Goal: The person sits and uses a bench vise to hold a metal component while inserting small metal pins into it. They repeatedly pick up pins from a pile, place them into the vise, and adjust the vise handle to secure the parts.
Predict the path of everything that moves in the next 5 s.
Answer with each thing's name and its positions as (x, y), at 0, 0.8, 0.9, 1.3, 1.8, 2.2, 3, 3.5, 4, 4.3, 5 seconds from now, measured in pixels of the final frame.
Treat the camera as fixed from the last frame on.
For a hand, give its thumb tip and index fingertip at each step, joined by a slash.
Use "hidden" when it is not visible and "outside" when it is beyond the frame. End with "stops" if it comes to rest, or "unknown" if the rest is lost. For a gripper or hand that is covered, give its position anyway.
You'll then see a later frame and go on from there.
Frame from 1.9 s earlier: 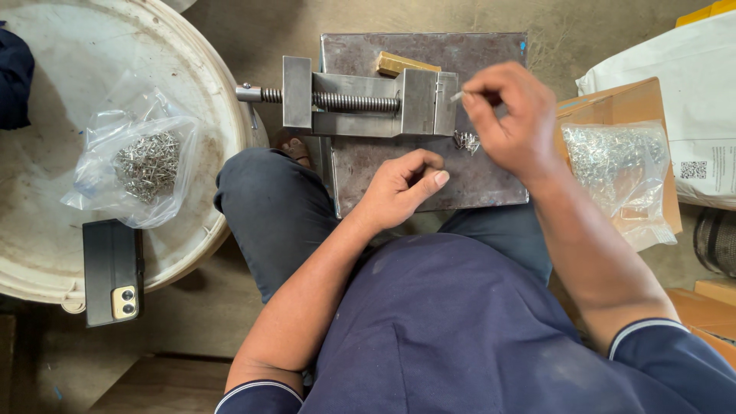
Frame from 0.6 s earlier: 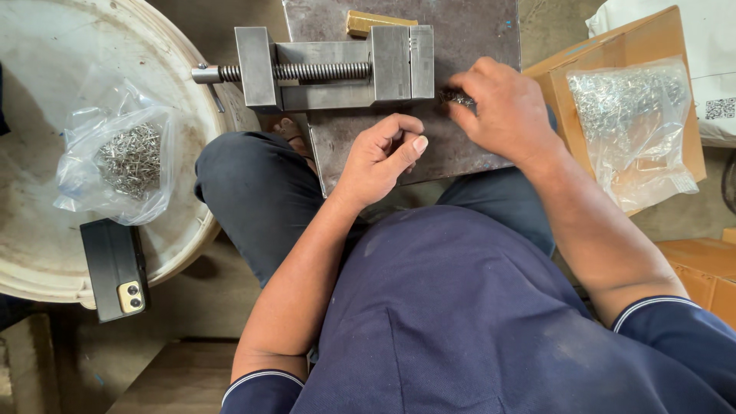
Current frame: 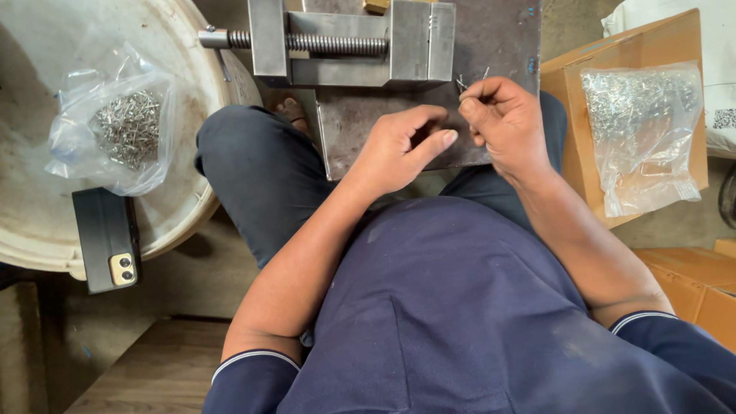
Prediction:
small metal pin: (462, 86) (452, 43) (445, 25) (438, 23) (441, 22) hidden hidden hidden hidden hidden hidden
small metal pin: hidden hidden hidden hidden hidden hidden (457, 102) (446, 122) (443, 20) (442, 17) hidden
left hand: (450, 138)/(443, 123) (442, 129)/(440, 121) (442, 130)/(441, 122) (445, 133)/(441, 124) (446, 132)/(443, 123) (443, 134)/(441, 125) (446, 131)/(443, 119) (444, 132)/(445, 133) (447, 134)/(444, 119) (448, 137)/(446, 121) (423, 112)/(425, 108)
right hand: (463, 102)/(465, 97) (470, 44)/(475, 40) (461, 27)/(468, 25) (449, 25)/(455, 21) (449, 23)/(457, 21) (472, 25)/(474, 17) (465, 92)/(470, 89) (456, 123)/(458, 120) (455, 16)/(462, 13) (450, 15)/(457, 12) (468, 122)/(471, 113)

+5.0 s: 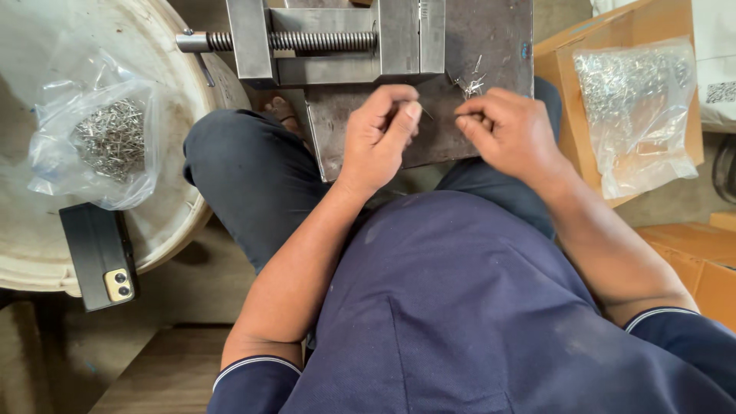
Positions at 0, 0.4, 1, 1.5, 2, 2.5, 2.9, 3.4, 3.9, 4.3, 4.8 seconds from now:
small metal pin: (428, 114) (424, 110) (438, 109) (439, 129) (430, 28) hidden hidden hidden hidden hidden hidden
small metal pin: hidden hidden hidden hidden hidden hidden (461, 95) (438, 118) (440, 37) (430, 29) hidden
left hand: (415, 109)/(417, 104) (403, 100)/(402, 101) (440, 133)/(436, 125) (443, 137)/(427, 142) (438, 131)/(432, 119) (434, 131)/(430, 116) (435, 130)/(432, 116) (438, 132)/(431, 131) (439, 131)/(434, 117) stops
right hand: (461, 117)/(463, 108) (429, 111)/(430, 103) (445, 111)/(447, 102) (450, 124)/(451, 119) (438, 28)/(443, 23) (471, 63)/(473, 56) (464, 87)/(469, 81) (445, 116)/(445, 112) (453, 40)/(458, 35) (439, 26)/(443, 20) (473, 46)/(474, 38)

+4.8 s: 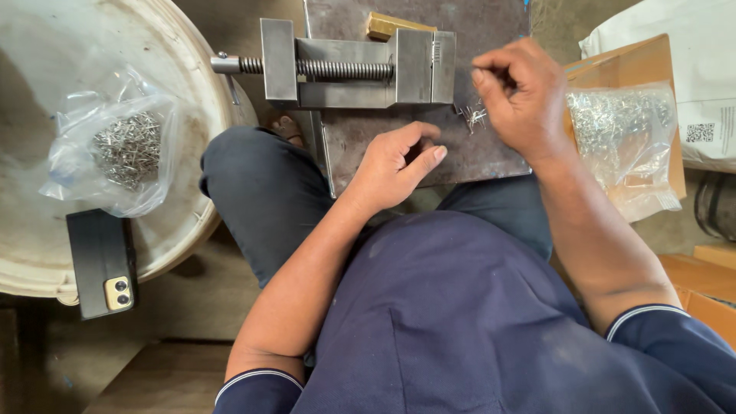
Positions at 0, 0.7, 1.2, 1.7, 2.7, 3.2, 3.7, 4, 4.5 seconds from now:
small metal pin: hidden hidden (447, 147) (445, 139) (443, 63) hidden hidden hidden hidden
small metal pin: hidden hidden hidden hidden hidden hidden hidden (485, 104) (464, 135)
right hand: (479, 76)/(480, 69) (462, 123)/(477, 120) (458, 146)/(458, 147) (454, 142)/(454, 135) (452, 61)/(455, 57) (459, 62)/(459, 52) (500, 98)/(502, 91) (486, 106)/(494, 103) (475, 126)/(472, 133)

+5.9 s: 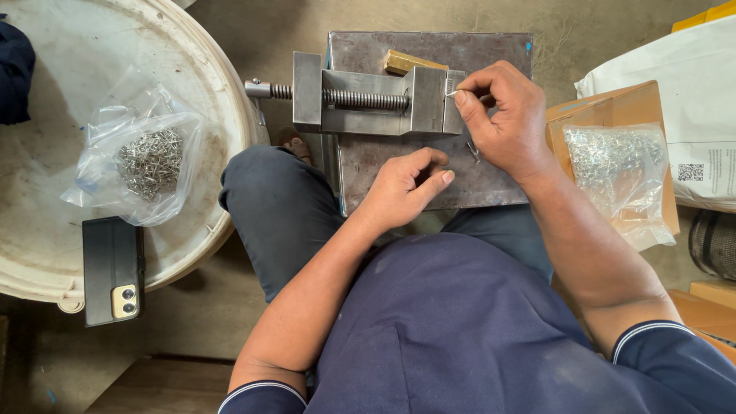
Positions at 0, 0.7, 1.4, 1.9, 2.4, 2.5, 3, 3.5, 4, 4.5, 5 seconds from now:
small metal pin: hidden hidden hidden hidden hidden hidden (465, 146) (474, 150) (469, 161) (465, 163) (463, 93)
left hand: (450, 177)/(445, 166) (451, 182)/(444, 169) (451, 181)/(445, 169) (452, 181)/(445, 169) (446, 177)/(440, 165) (446, 177)/(441, 166) (466, 174)/(459, 166) (468, 175)/(460, 148) (471, 170)/(468, 167) (466, 169)/(458, 178) (458, 160)/(455, 176)
right hand: (458, 92)/(466, 90) (457, 87)/(465, 87) (460, 88)/(467, 86) (460, 91)/(466, 88) (502, 112)/(504, 107) (506, 133)/(508, 126) (469, 151)/(476, 150) (490, 146)/(487, 152) (480, 153)/(477, 160) (475, 160)/(475, 155) (474, 89)/(477, 86)

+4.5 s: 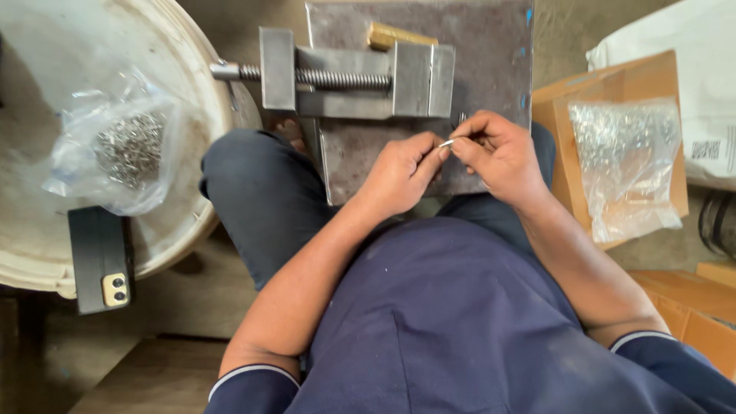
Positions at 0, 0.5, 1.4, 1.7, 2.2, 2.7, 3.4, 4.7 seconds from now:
small metal pin: (446, 143) (437, 65) hidden hidden hidden hidden hidden hidden
small metal pin: (446, 140) (444, 137) (440, 131) (440, 141) (450, 72) (440, 63) hidden hidden
left hand: (446, 150)/(439, 159) (437, 140)/(436, 156) (430, 137)/(433, 153) (429, 141)/(432, 159) (439, 148)/(442, 154) (443, 152)/(442, 154) (437, 148)/(438, 147) (433, 142)/(432, 161)
right hand: (458, 139)/(458, 134) (449, 60)/(452, 56) (457, 134)/(450, 122) (447, 144)/(447, 135) (460, 73)/(468, 72) (448, 61)/(455, 56) (474, 89)/(478, 83) (448, 151)/(447, 145)

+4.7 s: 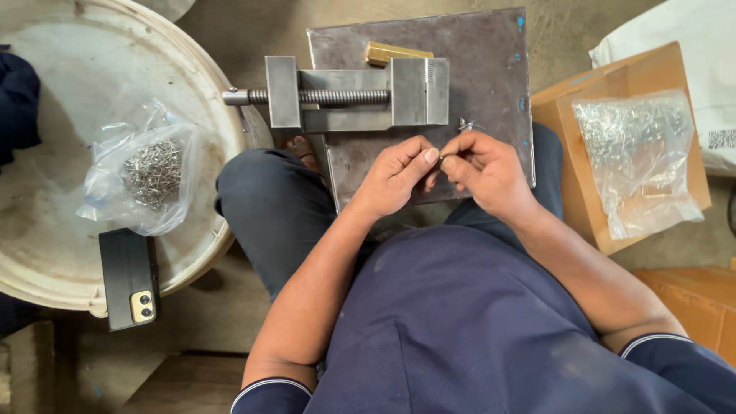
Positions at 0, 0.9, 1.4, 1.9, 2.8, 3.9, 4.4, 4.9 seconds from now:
small metal pin: (440, 159) (429, 84) hidden hidden hidden hidden hidden hidden
small metal pin: hidden hidden hidden hidden (445, 144) (434, 102) (421, 94) hidden
left hand: (433, 152)/(434, 170) (440, 158)/(441, 155) (434, 156)/(437, 152) (434, 156)/(436, 153) (437, 159)/(437, 158) (437, 161)/(443, 155) (443, 168)/(444, 157) (436, 163)/(439, 154)
right hand: (448, 160)/(446, 154) (441, 88)/(441, 79) (472, 132)/(473, 119) (474, 136)/(473, 130) (448, 149)/(453, 146) (448, 105)/(451, 98) (434, 92)/(435, 86) (487, 109)/(489, 104)

